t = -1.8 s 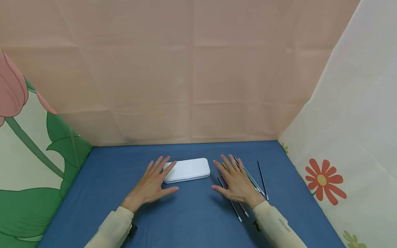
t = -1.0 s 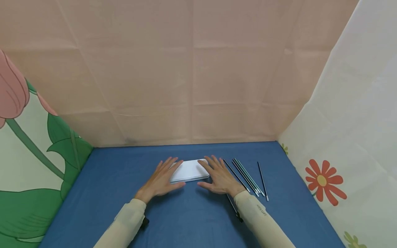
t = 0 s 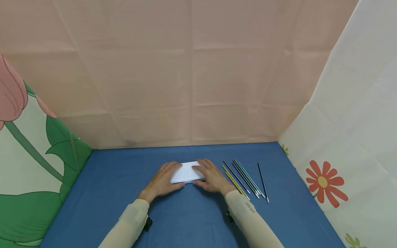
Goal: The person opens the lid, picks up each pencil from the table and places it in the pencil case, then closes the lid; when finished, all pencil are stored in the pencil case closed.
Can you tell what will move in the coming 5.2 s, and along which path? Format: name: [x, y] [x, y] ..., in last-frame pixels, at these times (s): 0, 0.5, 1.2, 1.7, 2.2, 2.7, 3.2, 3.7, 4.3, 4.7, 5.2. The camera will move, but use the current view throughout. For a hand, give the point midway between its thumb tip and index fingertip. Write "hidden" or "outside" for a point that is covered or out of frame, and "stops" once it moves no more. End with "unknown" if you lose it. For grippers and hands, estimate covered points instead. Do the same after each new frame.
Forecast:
white hinged pencil case: [187, 173] [187, 173] [187, 172] [186, 173] [186, 172] [185, 168] [185, 164] stops
left hand: [180, 174] [179, 174] [179, 174] [172, 175] [170, 171] [169, 169] [167, 168] [167, 171] [168, 174] stops
right hand: [191, 175] [191, 174] [192, 173] [193, 170] [199, 164] [202, 154] [200, 153] [197, 163] [197, 169] unknown

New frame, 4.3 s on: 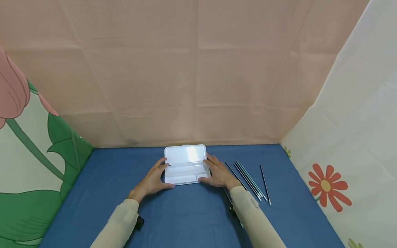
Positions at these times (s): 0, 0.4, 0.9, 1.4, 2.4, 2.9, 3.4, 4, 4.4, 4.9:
dark blue pencil: [230, 200] [230, 200] [230, 200] [230, 200] [230, 200] [230, 200] [230, 205] [222, 209] [218, 207] [213, 188]

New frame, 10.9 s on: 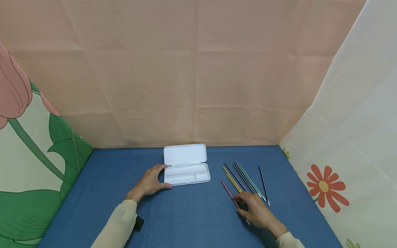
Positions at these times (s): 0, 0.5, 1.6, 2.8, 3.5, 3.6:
red pencil: [236, 203] [233, 203] [227, 200] [206, 174] [195, 169] [193, 169]
right hand: [231, 204] [231, 205] [230, 203] [209, 176] [198, 170] [197, 170]

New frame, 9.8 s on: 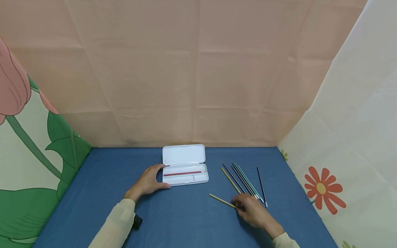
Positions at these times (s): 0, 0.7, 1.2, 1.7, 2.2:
yellow pencil: [229, 205] [221, 200] [216, 188] [205, 176] [195, 172]
right hand: [231, 206] [224, 202] [219, 189] [207, 177] [198, 172]

